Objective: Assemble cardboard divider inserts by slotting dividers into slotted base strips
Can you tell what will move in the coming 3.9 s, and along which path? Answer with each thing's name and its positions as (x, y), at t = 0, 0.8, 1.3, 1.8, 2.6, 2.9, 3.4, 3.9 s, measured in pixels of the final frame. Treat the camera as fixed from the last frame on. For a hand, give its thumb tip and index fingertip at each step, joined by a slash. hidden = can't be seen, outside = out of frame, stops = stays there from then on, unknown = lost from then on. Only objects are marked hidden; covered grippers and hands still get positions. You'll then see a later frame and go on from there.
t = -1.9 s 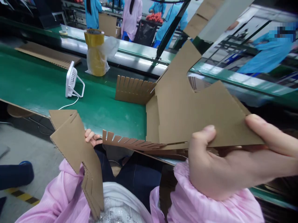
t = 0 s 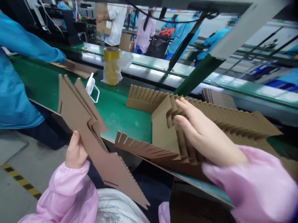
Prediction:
stack of cardboard dividers: (95, 146) (97, 139) (81, 141) (80, 142) (78, 141) (81, 142) (88, 148) (101, 148)
notched cardboard divider: hidden hidden hidden hidden (164, 120) (162, 124) (161, 123) (158, 124)
left hand: (76, 127)/(80, 125) (79, 127)/(83, 125) (72, 128)/(75, 125) (74, 127)/(76, 126) (73, 129)/(76, 127) (76, 128)/(78, 127) (77, 130)/(81, 130) (82, 131)/(86, 125)

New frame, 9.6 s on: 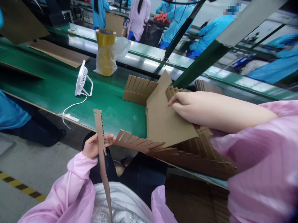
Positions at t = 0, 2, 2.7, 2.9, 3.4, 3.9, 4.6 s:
notched cardboard divider: (165, 118) hidden (154, 119) (155, 119) (151, 120) stops
notched cardboard divider: (103, 158) (113, 158) (108, 158) (93, 153) (120, 112) (206, 114) (181, 114)
left hand: (98, 134)/(103, 139) (110, 135)/(116, 136) (104, 133)/(109, 134) (82, 129)/(88, 131) (89, 112)/(97, 100) (144, 140)/(142, 130) (145, 147)/(144, 145)

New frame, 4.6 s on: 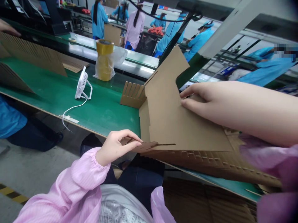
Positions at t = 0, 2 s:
notched cardboard divider: (172, 115) (145, 122)
right hand: (183, 102)/(181, 102) (153, 118)/(152, 125)

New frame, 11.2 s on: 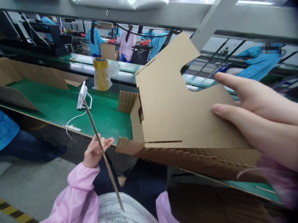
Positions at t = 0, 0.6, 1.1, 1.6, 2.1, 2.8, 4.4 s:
stack of cardboard dividers: (102, 152) (112, 163) (110, 163) (110, 161) (109, 162) (109, 162) (113, 169)
notched cardboard divider: (177, 105) (169, 111) (152, 120) (143, 123) (141, 123) (143, 126) hidden
left hand: (98, 142)/(100, 138) (108, 154)/(113, 147) (106, 156)/(113, 148) (106, 157)/(112, 147) (105, 158)/(112, 148) (106, 157)/(112, 148) (112, 160)/(113, 156)
right hand: (209, 102)/(210, 74) (195, 106)/(192, 81) (168, 118)/(165, 98) (159, 124)/(156, 106) (159, 127)/(155, 108) (148, 115)/(150, 110) unknown

